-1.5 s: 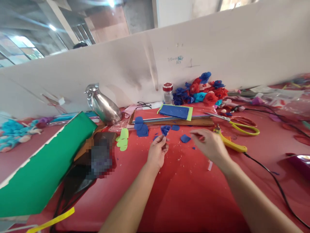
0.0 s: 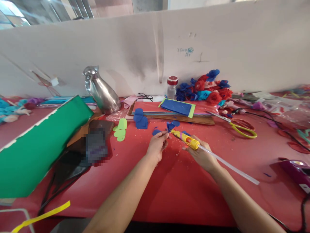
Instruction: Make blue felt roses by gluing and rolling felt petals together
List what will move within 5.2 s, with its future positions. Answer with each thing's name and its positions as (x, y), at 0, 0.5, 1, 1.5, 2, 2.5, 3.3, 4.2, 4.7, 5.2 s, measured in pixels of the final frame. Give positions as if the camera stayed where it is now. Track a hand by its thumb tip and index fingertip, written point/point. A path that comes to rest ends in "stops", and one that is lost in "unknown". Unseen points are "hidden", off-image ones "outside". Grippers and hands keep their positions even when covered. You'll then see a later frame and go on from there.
yellow hot glue gun: (188, 140) (190, 140) (189, 139) (190, 140) (212, 137) (225, 144) stops
left hand: (169, 134)/(168, 133) (169, 134)/(168, 133) (170, 134)/(168, 133) (169, 134)/(168, 133) (168, 130)/(166, 131) (173, 132)/(170, 133) (178, 135)/(173, 137) (174, 134)/(172, 133) stops
right hand: (183, 145)/(187, 145) (184, 145)/(189, 145) (184, 144)/(189, 145) (184, 144)/(190, 146) (210, 142)/(212, 139) (175, 133)/(172, 129) (176, 132)/(176, 136) (174, 135)/(171, 134) stops

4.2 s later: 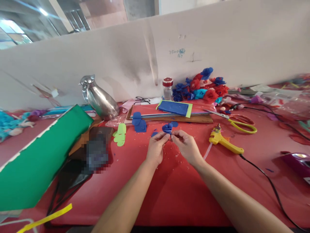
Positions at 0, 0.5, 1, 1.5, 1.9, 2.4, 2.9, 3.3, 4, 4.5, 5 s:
blue felt rose: (167, 129) (165, 131) (166, 130) (168, 132) (174, 135) (178, 139) (179, 139) (173, 136) (158, 127) (154, 123) (158, 129)
blue felt petal: (184, 134) (184, 134) (184, 134) (184, 134) (184, 134) (184, 134) (184, 134) (184, 134) (184, 134) (182, 136) (174, 138)
left hand: (171, 135)/(169, 135) (172, 138)/(168, 134) (171, 137)/(168, 134) (170, 136)/(170, 137) (175, 138)/(175, 142) (175, 139)/(176, 143) (177, 140)/(177, 145) (175, 138)/(174, 141) (164, 132)/(163, 135) (159, 128)/(157, 132) (172, 136)/(170, 134)
right hand: (171, 136)/(169, 136) (171, 137)/(169, 138) (172, 138)/(170, 138) (178, 134)/(176, 135) (185, 128)/(181, 132) (184, 129)/(181, 133) (181, 131)/(182, 137) (185, 126)/(183, 132) (172, 143)/(167, 142) (183, 139)/(180, 139) (175, 135)/(175, 136)

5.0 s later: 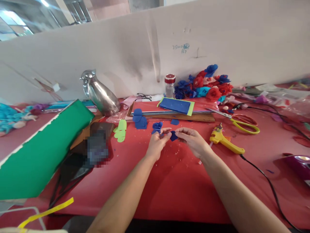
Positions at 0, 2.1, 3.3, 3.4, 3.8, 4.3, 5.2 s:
blue felt rose: (157, 126) (157, 124) (140, 133) (141, 133) (146, 131) (157, 137) (170, 137)
blue felt petal: (173, 136) (168, 132) (161, 134) (161, 133) (164, 132) (172, 136) (184, 145)
blue felt petal: hidden (181, 129) (165, 130) stops
left hand: (171, 134)/(170, 132) (169, 126)/(169, 124) (160, 129)/(157, 133) (160, 128)/(157, 132) (165, 130)/(161, 133) (167, 133)/(169, 133) (180, 140)/(181, 141)
right hand: (175, 133)/(175, 134) (186, 127)/(186, 127) (183, 128)/(180, 129) (182, 129)/(178, 131) (173, 135)/(172, 140) (173, 139)/(170, 130) (223, 146)/(220, 138)

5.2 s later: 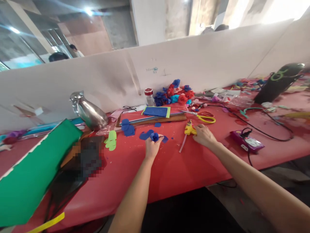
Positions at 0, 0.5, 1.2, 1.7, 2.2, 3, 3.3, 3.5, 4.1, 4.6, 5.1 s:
blue felt rose: (155, 137) (164, 137) (168, 139) (168, 139) (168, 139) (168, 139) (161, 132) (149, 128) (154, 129) (155, 126) (157, 124)
yellow hot glue gun: (192, 131) (197, 132) (181, 142) (181, 141) (183, 141) (181, 143) (185, 136) (188, 129) (192, 129) stops
blue felt petal: (165, 139) (166, 143) (167, 144) (166, 144) (166, 145) (166, 144) (164, 140) (158, 135) (160, 135) (162, 134) (167, 119)
left hand: (162, 137)/(163, 137) (164, 140)/(164, 136) (165, 142)/(165, 138) (166, 143)/(165, 138) (166, 142)/(165, 138) (166, 143)/(165, 139) (162, 139)/(162, 138) (156, 135)/(156, 134) (158, 135)/(157, 134) (159, 133)/(157, 133) (160, 127)/(160, 127)
right hand: (195, 136)/(193, 131) (191, 137)/(191, 141) (178, 148)/(185, 152) (178, 147)/(186, 151) (179, 146)/(181, 148) (179, 148)/(180, 149) (183, 141)/(180, 138) (191, 132)/(190, 130) (160, 134)/(158, 135) (163, 131)/(161, 133) (168, 117)/(168, 118)

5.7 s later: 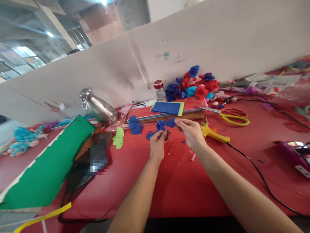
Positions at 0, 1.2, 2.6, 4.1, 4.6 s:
blue felt petal: (171, 122) (169, 125) (168, 126) (169, 127) (166, 126)
right hand: (174, 120)/(174, 121) (171, 123)/(169, 124) (168, 130)/(166, 131) (168, 132)/(165, 131) (169, 127)/(168, 126)

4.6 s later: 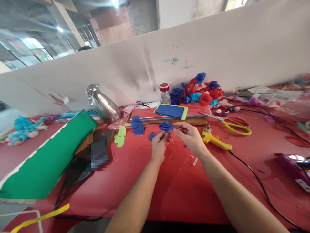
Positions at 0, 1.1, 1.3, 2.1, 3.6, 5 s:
right hand: (174, 130)/(172, 128) (172, 132)/(172, 131) (172, 132)/(173, 129) (173, 132)/(174, 129) (172, 134)/(169, 132) (170, 133)/(168, 133)

